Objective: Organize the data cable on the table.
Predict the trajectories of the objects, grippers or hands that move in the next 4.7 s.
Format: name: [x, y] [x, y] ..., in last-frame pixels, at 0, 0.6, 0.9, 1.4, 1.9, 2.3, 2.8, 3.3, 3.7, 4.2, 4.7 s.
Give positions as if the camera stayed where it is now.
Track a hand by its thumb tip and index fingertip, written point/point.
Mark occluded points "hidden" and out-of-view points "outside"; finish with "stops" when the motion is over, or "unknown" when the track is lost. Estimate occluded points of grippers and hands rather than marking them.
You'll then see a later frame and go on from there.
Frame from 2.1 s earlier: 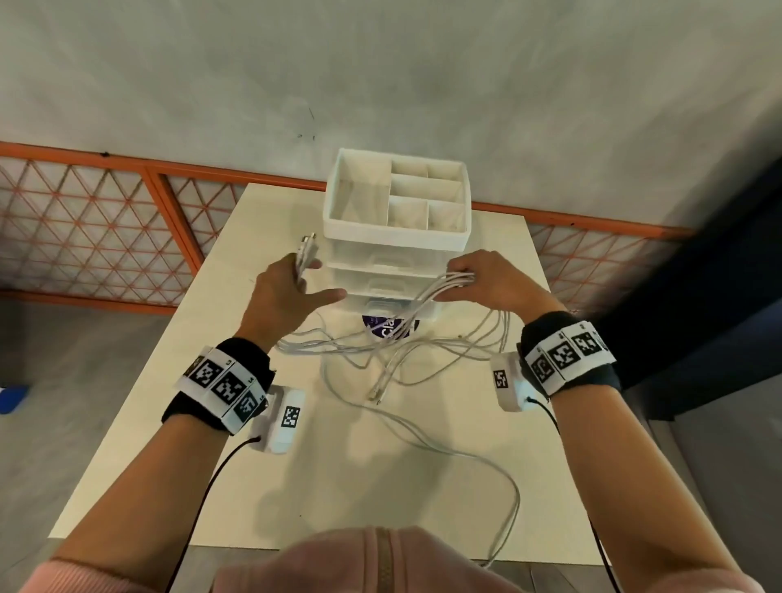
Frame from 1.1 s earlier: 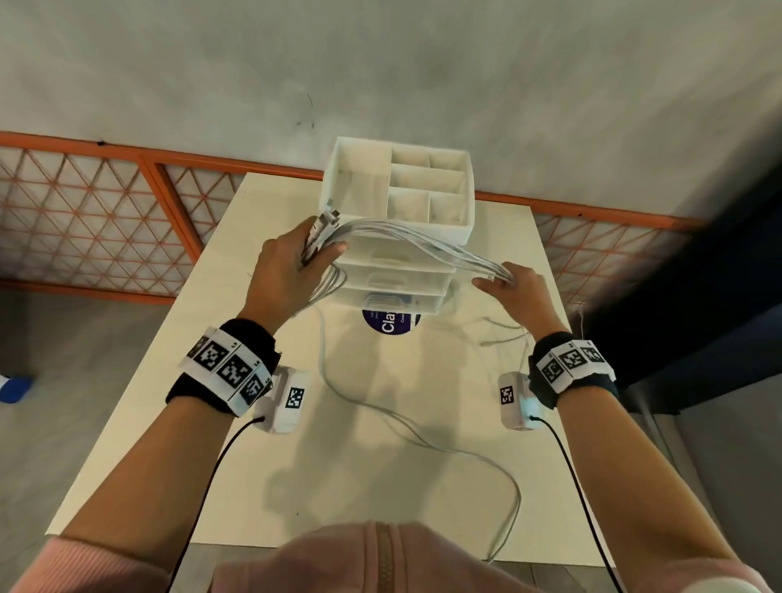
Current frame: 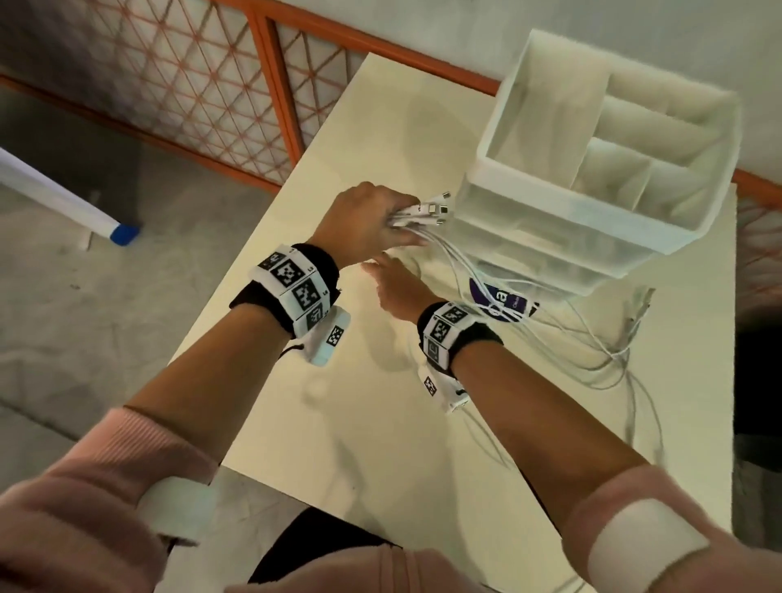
bundle of white data cables: [470, 271] [368, 268] [423, 295] [524, 304] [490, 307] [504, 301] [511, 284] [504, 342] [513, 336] [516, 339] [560, 400]
left hand: [428, 235]/[413, 224] [420, 216]/[399, 208] [434, 183]/[417, 210] [517, 232]/[525, 258] [532, 200]/[509, 254] [539, 188]/[518, 254] [448, 131]/[457, 199] [478, 141]/[478, 217] [577, 233]/[553, 287] [516, 154]/[502, 242] [513, 132]/[499, 225]
right hand: [386, 287]/[366, 264] [386, 270]/[384, 266] [433, 226]/[428, 220] [522, 200]/[526, 189] [480, 285]/[481, 252] [498, 316]/[502, 334] [574, 316]/[552, 316] [548, 389]/[561, 315] [484, 354]/[471, 323] [514, 363]/[518, 317] [554, 401]/[586, 349]

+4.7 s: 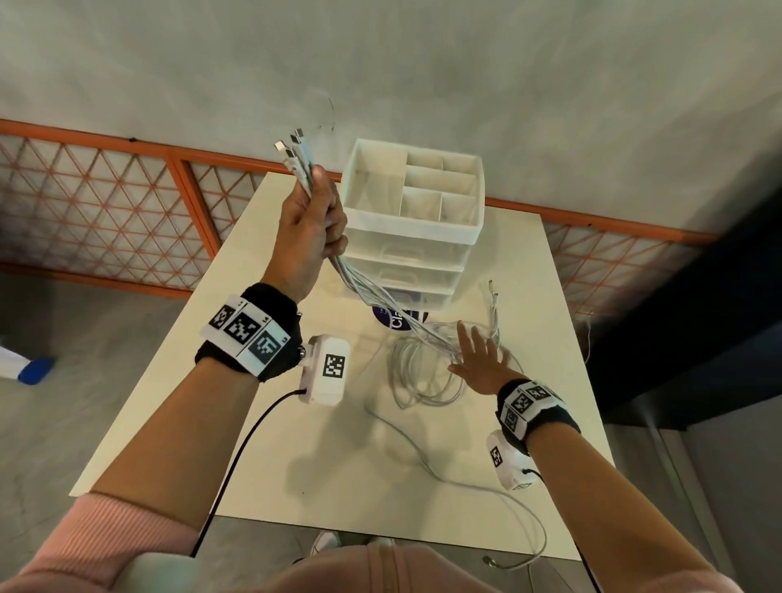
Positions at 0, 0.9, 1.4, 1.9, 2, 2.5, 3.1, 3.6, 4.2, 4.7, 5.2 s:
bundle of white data cables: [393, 308] [400, 306] [427, 239] [410, 217] [414, 221] [420, 228] [415, 223] [410, 226] [407, 198] [397, 221] [396, 224]
left hand: [317, 169]/[321, 210] [395, 310]/[386, 285] [384, 211]/[381, 233] [343, 172]/[345, 193] [344, 170]/[348, 191] [369, 179]/[370, 196] [376, 176]/[373, 194] [339, 169]/[336, 188] [349, 151]/[348, 180] [343, 169]/[342, 190] [330, 160]/[331, 182]
right hand: [448, 370]/[460, 327] [404, 317]/[403, 325] [424, 312]/[444, 317] [456, 295]/[457, 278] [460, 299]/[461, 291] [450, 339]/[464, 340] [403, 316]/[402, 327] [445, 318]/[446, 319] [483, 328]/[484, 321] [434, 270]/[441, 255] [441, 270]/[445, 278]

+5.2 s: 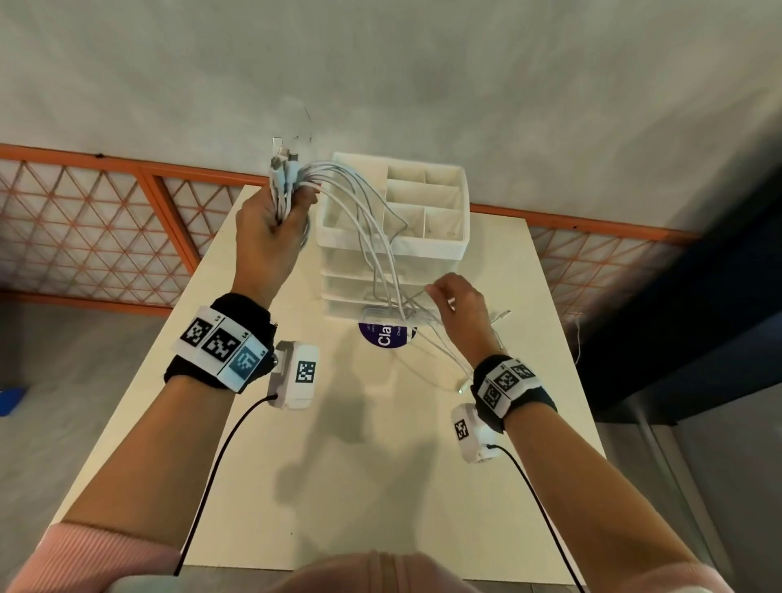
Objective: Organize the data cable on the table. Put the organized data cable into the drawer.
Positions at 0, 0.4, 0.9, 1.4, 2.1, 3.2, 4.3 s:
bundle of white data cables: [379, 245] [371, 242] [392, 251] [386, 271] [349, 331] [405, 273] [386, 269]
left hand: [303, 183]/[307, 205] [297, 189]/[301, 204] [320, 203]/[313, 205] [352, 262]/[337, 263] [351, 213]/[331, 246] [352, 234]/[339, 274] [388, 267]/[395, 286]
right hand: [429, 289]/[433, 297] [406, 316]/[410, 316] [453, 357]/[455, 320] [390, 299]/[394, 296] [347, 351]/[359, 353] [402, 250]/[414, 313] [395, 239]/[369, 285]

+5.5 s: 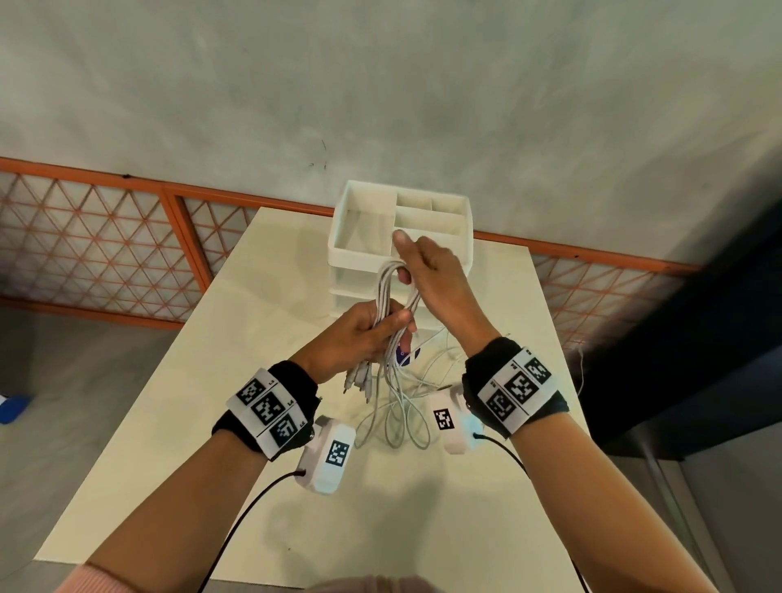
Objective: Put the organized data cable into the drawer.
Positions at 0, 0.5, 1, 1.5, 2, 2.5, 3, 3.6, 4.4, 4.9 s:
bundle of white data cables: [389, 324] [359, 275] [331, 293] [364, 288] [391, 286] [386, 288] [398, 300] [405, 299] [401, 296] [400, 304]
left hand: [407, 310]/[413, 335] [356, 256]/[370, 276] [309, 230]/[327, 248] [382, 244]/[380, 270] [406, 258]/[410, 299] [408, 260]/[395, 308] [390, 255]/[408, 326] [416, 291]/[404, 328] [418, 278]/[423, 293] [421, 287]/[423, 321]
right hand: [398, 231]/[401, 277] [371, 295]/[368, 333] [400, 311]/[388, 320] [405, 314]/[383, 315] [396, 300]/[420, 267] [385, 298]/[422, 259] [418, 255]/[428, 294] [435, 236]/[459, 272] [427, 247]/[416, 269] [424, 257]/[394, 299]

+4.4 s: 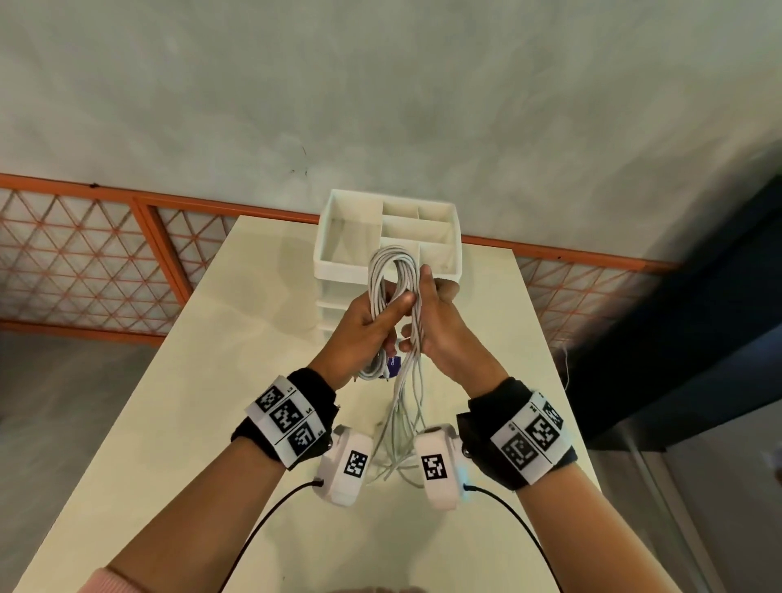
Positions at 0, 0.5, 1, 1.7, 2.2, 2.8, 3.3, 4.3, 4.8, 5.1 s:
bundle of white data cables: [393, 312] [392, 320] [382, 315] [376, 310] [331, 304] [320, 326] [387, 320] [394, 349] [402, 368] [395, 362]
left hand: [410, 293]/[416, 307] [414, 303]/[418, 339] [404, 296]/[405, 330] [394, 283]/[395, 324] [325, 270]/[336, 286] [309, 272]/[309, 289] [405, 296]/[403, 325] [425, 316]/[403, 358] [415, 304]/[435, 390] [410, 340]/[401, 376]
right hand: [418, 261]/[406, 282] [415, 271]/[385, 313] [421, 283]/[390, 346] [396, 314]/[382, 312] [380, 342]/[365, 315] [417, 374]/[395, 361] [411, 335]/[424, 309] [431, 313]/[454, 341] [405, 290]/[424, 273] [397, 271]/[428, 282]

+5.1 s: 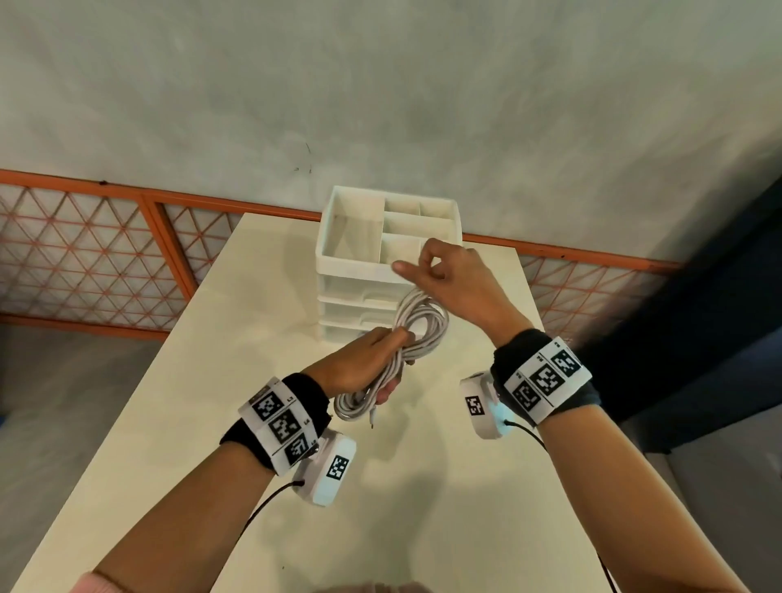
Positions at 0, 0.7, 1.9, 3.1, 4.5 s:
bundle of white data cables: [393, 355] [388, 321] [390, 315] [399, 329] [402, 368]
left hand: [408, 333]/[399, 369] [399, 285]/[412, 307] [408, 291]/[426, 308] [416, 311]/[428, 305] [382, 270]/[373, 314]
right hand: [396, 266]/[427, 277] [412, 286]/[397, 300] [412, 278]/[391, 283] [378, 357]/[380, 345] [375, 376]/[390, 386]

